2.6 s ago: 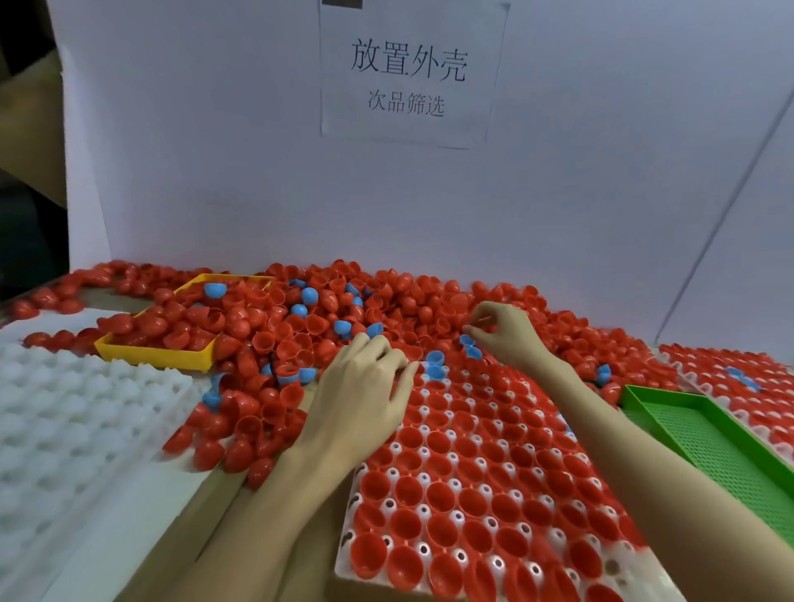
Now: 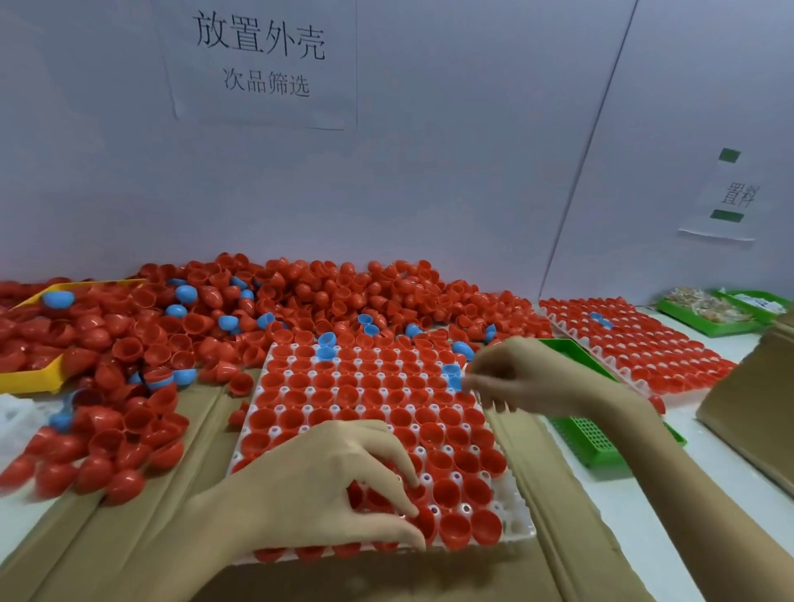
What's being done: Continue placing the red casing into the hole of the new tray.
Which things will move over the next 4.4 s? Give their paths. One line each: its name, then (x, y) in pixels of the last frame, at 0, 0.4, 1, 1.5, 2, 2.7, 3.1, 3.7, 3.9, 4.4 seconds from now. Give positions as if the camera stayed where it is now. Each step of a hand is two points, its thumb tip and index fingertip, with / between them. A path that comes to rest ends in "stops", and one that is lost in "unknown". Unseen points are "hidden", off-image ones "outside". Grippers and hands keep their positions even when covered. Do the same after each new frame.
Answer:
small bunch of red casings: hidden hidden hidden (462, 328) (392, 371) (353, 384) (321, 374) (388, 401) (483, 434) (514, 522)
right hand: (463, 381)/(470, 395) (461, 323)/(441, 303) (402, 321)/(400, 320) (440, 327)/(453, 314) (395, 369)/(379, 341) (414, 264)/(416, 237) (362, 357)/(338, 346) (392, 398)/(379, 386) (486, 430)/(475, 426) (514, 513)/(503, 511)

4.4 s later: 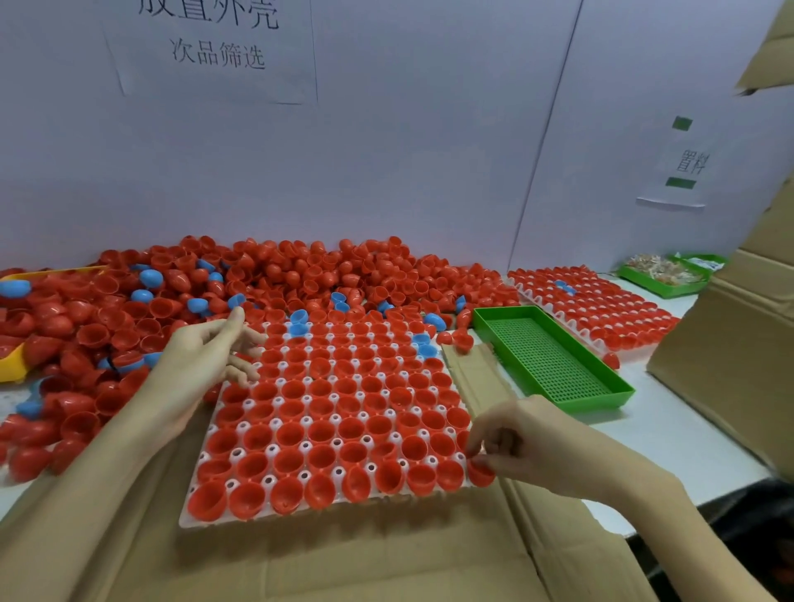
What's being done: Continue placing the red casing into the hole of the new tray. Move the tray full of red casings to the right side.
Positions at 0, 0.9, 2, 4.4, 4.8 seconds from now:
white tray filled with red casings: (337, 400) (339, 396) (337, 387) (611, 266) (609, 259)
left hand: (245, 308)/(265, 342) (234, 361)/(219, 395) (224, 364)/(237, 394) (554, 288)/(550, 283) unknown
right hand: (477, 461)/(468, 459) (458, 385)/(447, 406) (460, 308)/(443, 317) unknown

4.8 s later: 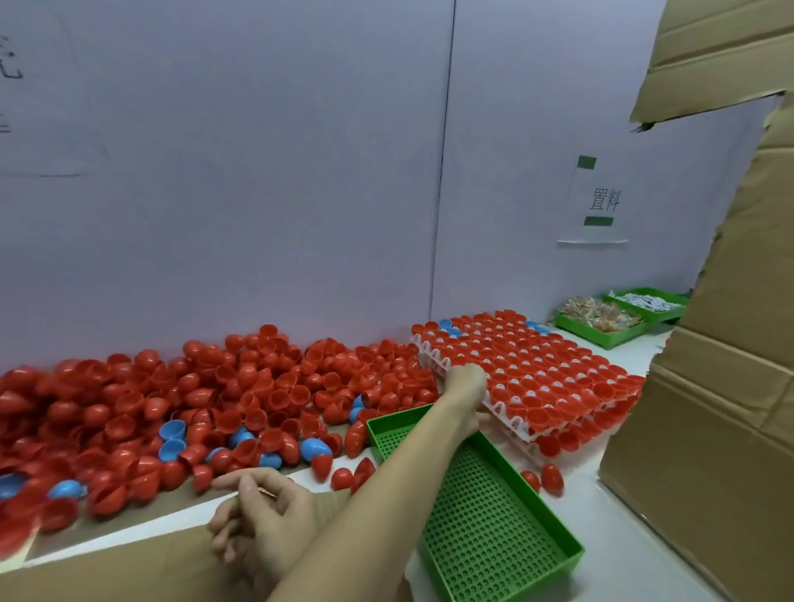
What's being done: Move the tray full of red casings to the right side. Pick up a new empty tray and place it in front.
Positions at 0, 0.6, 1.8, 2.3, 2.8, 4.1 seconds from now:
white tray filled with red casings: (501, 378) (299, 597) stops

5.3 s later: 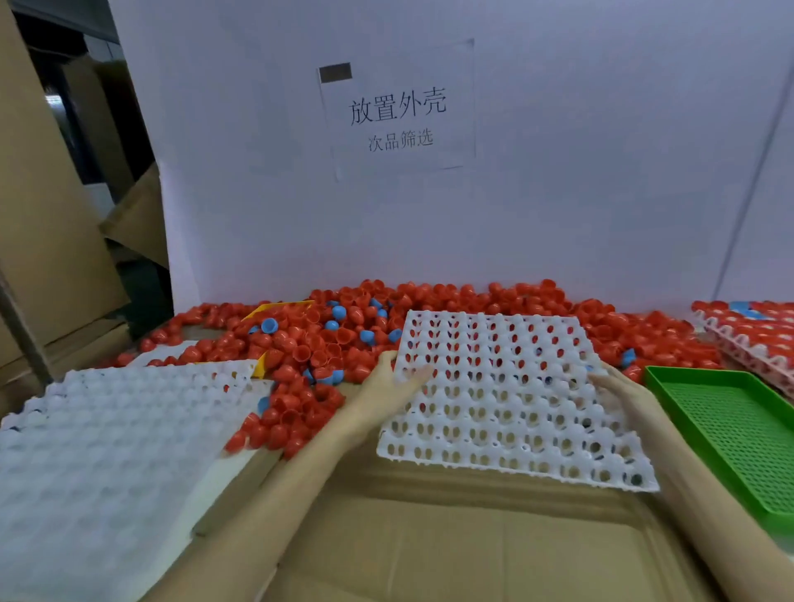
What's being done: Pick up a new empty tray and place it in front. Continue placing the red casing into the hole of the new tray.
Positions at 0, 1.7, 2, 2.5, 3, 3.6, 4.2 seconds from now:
empty white perforated tray: (506, 387) (495, 459) (503, 458) (496, 450) (501, 448) (495, 454) (492, 454)
left hand: (435, 364)/(411, 352) (395, 355)/(407, 346) (459, 407)/(460, 372) (449, 394)/(453, 375) (415, 362)/(422, 353) (419, 378)/(423, 363) (396, 355)/(397, 368)
right hand: (587, 367)/(592, 353) (594, 372)/(599, 367) (582, 383)/(572, 376) (582, 386)/(576, 375) (590, 409)/(576, 382) (603, 373)/(593, 366) (470, 348)/(466, 336)

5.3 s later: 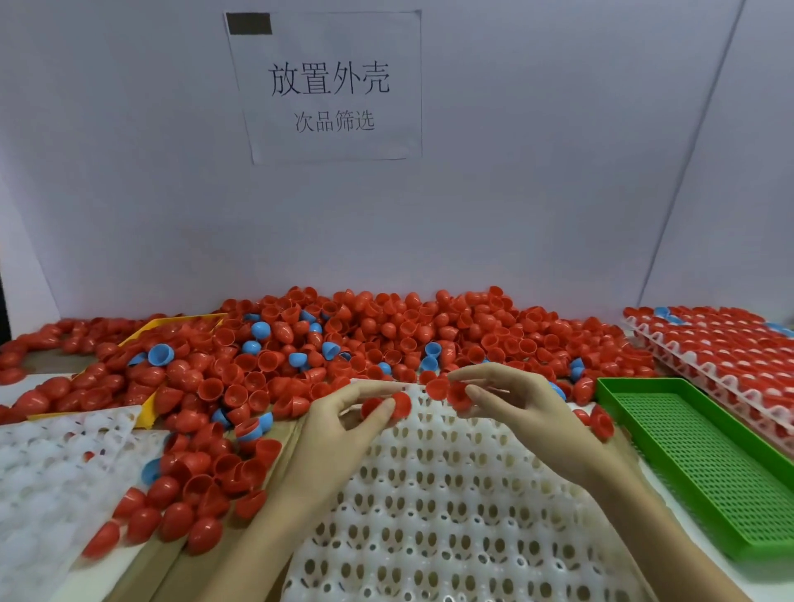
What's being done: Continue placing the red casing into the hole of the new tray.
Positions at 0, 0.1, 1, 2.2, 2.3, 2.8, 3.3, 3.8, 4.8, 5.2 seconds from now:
pair of red casings: (387, 407) (358, 397) (354, 387) (363, 385) (364, 382) (371, 387) (402, 396) (390, 399) (372, 412) (372, 412)
pair of red casings: (449, 392) (453, 392) (505, 388) hidden hidden hidden hidden hidden hidden hidden
left hand: (394, 401)/(405, 386) (373, 402)/(376, 377) (369, 388)/(352, 383) (352, 400)/(360, 387) (353, 396)/(359, 387) (385, 377)/(387, 372) (396, 396)/(406, 378) (389, 390)/(390, 378) (357, 386)/(351, 371) (351, 390)/(345, 381)
right hand: (470, 389)/(451, 377) (478, 384)/(461, 375) (518, 383)/(497, 381) (483, 388)/(477, 379) (486, 385)/(477, 379) (492, 388)/(473, 395) (489, 389)/(470, 397) (513, 399)/(501, 382) (529, 412)/(512, 397) (513, 386)/(492, 375)

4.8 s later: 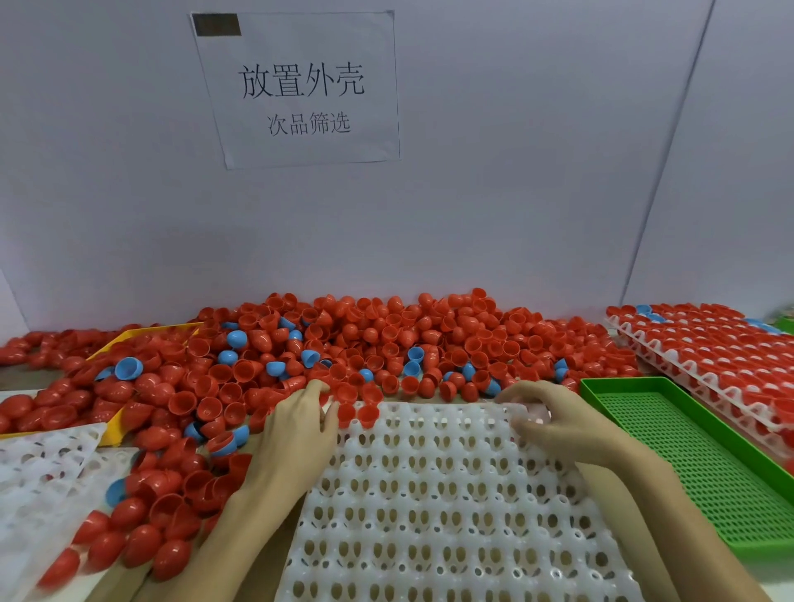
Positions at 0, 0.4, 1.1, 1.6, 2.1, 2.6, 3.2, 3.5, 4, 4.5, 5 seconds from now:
empty white perforated tray: (443, 503) (440, 517) (446, 522) stops
few red casings: hidden hidden (467, 380) (430, 422) (436, 439) (494, 580) (398, 427) (380, 426) stops
handful of red casings: hidden hidden hidden hidden hidden hidden hidden hidden hidden (300, 402) (365, 401)
left hand: (334, 396)/(329, 380) (328, 400)/(322, 390) (324, 391)/(312, 397) (426, 412)/(433, 408) (403, 429)/(432, 420) (479, 526)/(482, 478) (399, 420)/(395, 408) (377, 408)/(379, 405) (373, 395)/(375, 383) (304, 404)/(314, 394) (350, 359)/(374, 368)
right hand: (511, 417)/(494, 401) (495, 391)/(473, 379) (510, 387)/(466, 372) (461, 420)/(434, 413) (476, 430)/(445, 422) (481, 419)/(455, 411) (488, 416)/(466, 408) (486, 419)/(464, 411) (487, 420)/(464, 413) (492, 422)/(468, 420) (484, 408)/(466, 396)

